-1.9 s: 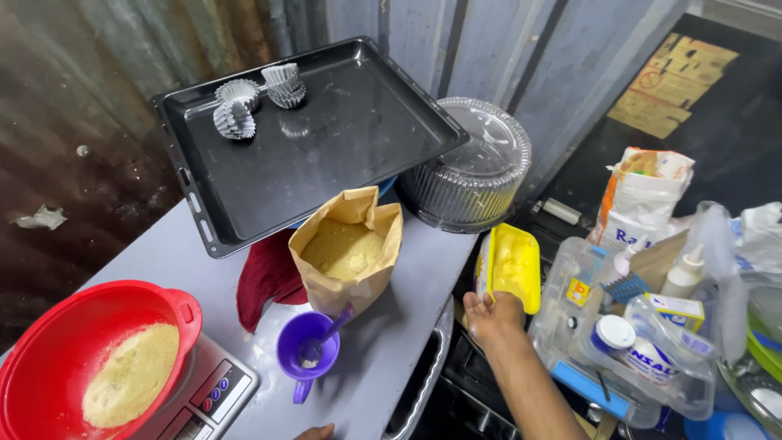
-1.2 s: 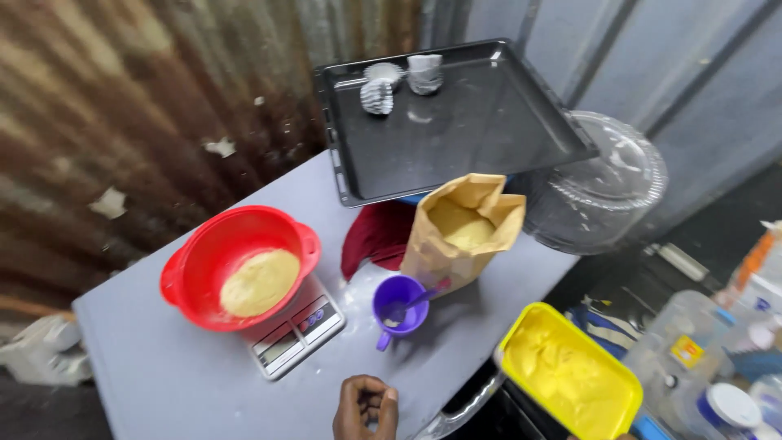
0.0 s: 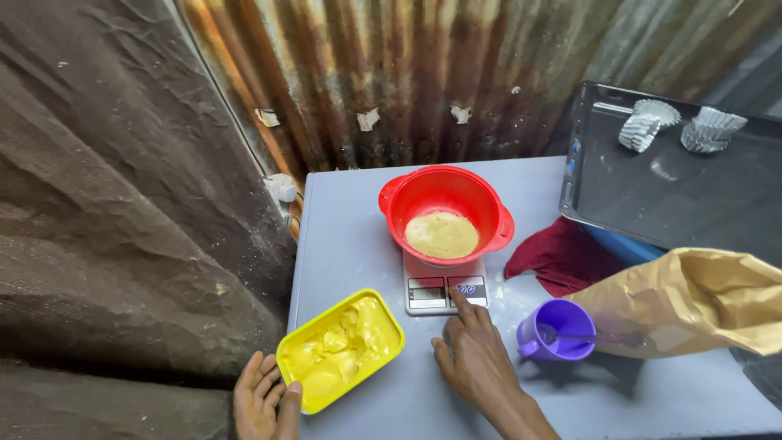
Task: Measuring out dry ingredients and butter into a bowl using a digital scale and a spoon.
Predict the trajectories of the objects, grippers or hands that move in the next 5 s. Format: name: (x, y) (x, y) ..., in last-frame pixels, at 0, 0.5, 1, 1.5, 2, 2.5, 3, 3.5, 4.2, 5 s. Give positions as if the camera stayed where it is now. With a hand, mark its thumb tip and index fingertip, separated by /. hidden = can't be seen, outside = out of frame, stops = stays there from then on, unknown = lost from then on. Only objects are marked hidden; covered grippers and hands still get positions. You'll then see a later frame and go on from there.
yellow butter tub: (341, 350) (340, 348) (351, 341) (352, 332) (361, 343) (363, 341) (360, 345) stops
metal spoon: (589, 337) (589, 337) (589, 337) (589, 337) (593, 341) (601, 356) (615, 353) (405, 343) (400, 346) (413, 357)
left hand: (295, 386)/(256, 356) (327, 381)/(276, 332) (352, 393)/(292, 314) (350, 388)/(297, 304) (359, 400)/(293, 322) (367, 390)/(297, 327) (363, 393)/(301, 326) (363, 392)/(303, 333) (362, 395)/(301, 330) (364, 388)/(300, 335)
right hand: (435, 343)/(449, 346) (433, 327)/(448, 333) (438, 334)/(452, 345) (598, 354)/(603, 393) (608, 335)/(587, 376) (623, 345)/(605, 338) (646, 373)/(632, 349) (425, 366)/(416, 350) (418, 363)/(408, 351) (429, 349)/(418, 354)

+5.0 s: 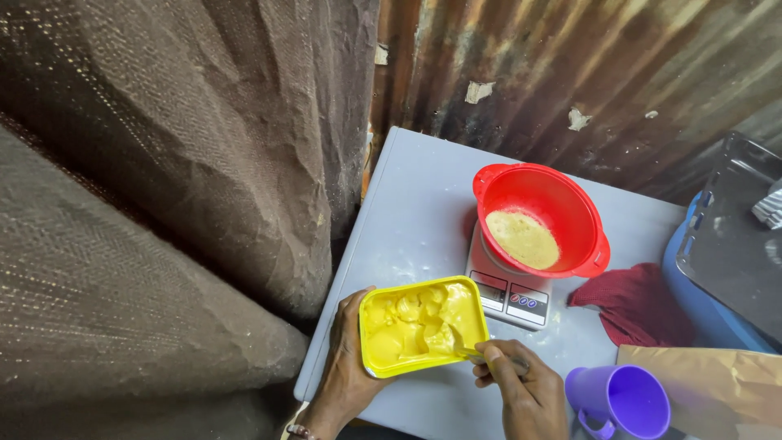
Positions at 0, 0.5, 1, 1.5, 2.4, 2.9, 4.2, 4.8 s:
metal spoon: (469, 351) (461, 359) (451, 372) (593, 278) (594, 234) (495, 319) (477, 336) (599, 272)
right hand: (492, 350)/(476, 350) (486, 365)/(475, 360) (465, 404)/(452, 379) (595, 307)/(590, 294) (608, 279)/(608, 274) (523, 341)/(504, 327) (496, 355)/(476, 346) (619, 308)/(616, 297)

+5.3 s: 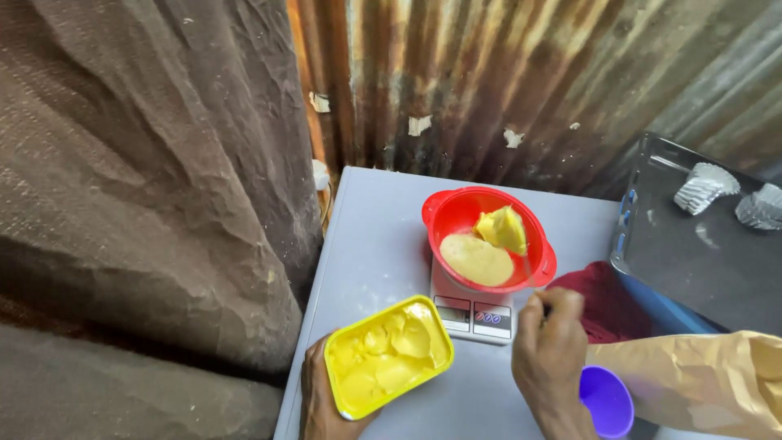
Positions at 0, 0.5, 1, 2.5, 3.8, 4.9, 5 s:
metal spoon: (528, 269) (522, 256) (523, 263) (427, 367) (439, 361) stops
left hand: (391, 388)/(333, 336) (391, 393)/(329, 335) (389, 392)/(330, 336) (384, 401)/(317, 333) (378, 398)/(315, 329) (380, 393)/(310, 331) (381, 393)/(309, 333)
right hand: (536, 304)/(544, 296) (534, 289)/(540, 290) (547, 297)/(545, 300) (452, 399)/(443, 405) (466, 402)/(457, 379) (461, 396)/(448, 379) (458, 392)/(445, 381)

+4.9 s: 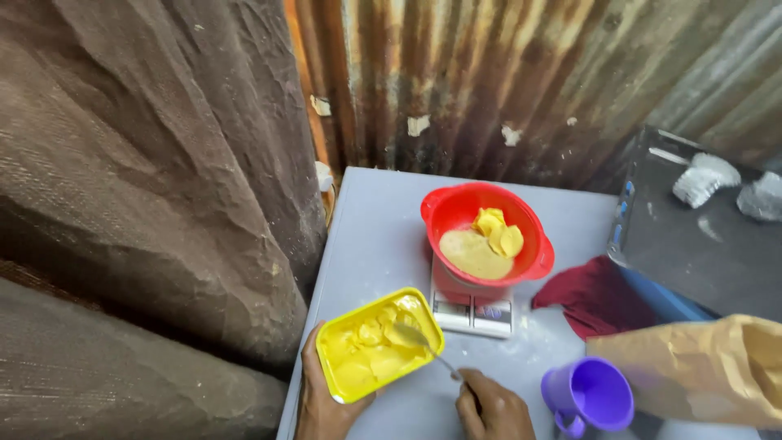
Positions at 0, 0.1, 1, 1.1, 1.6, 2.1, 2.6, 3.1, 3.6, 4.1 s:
yellow butter tub: (379, 345) (380, 344) (371, 317) (371, 316) (370, 280) (388, 197) stops
metal spoon: (437, 356) (438, 359) (408, 330) (407, 329) (395, 290) (407, 200) stops
red plastic bowl: (485, 235) (485, 235) (485, 235) (485, 235) (485, 235) (485, 235) (465, 268) (352, 333) (367, 336) (440, 315)
white digital kitchen scale: (473, 293) (473, 293) (473, 293) (473, 293) (473, 293) (473, 293) (473, 293) (473, 293) (528, 258) (544, 249)
left hand: (385, 389)/(318, 327) (386, 388)/(317, 329) (387, 357)/(310, 319) (386, 355)/(309, 318) (386, 318)/(313, 284) (401, 254)/(339, 217) (364, 311)/(341, 291) unknown
right hand: (465, 393)/(452, 376) (462, 389)/(450, 378) (435, 370)/(427, 356) (432, 369)/(424, 356) (449, 355)/(437, 350) (499, 319)/(495, 319) (493, 306)/(487, 311) (418, 341)/(407, 347) (472, 291)/(468, 280) (498, 335)/(505, 317)

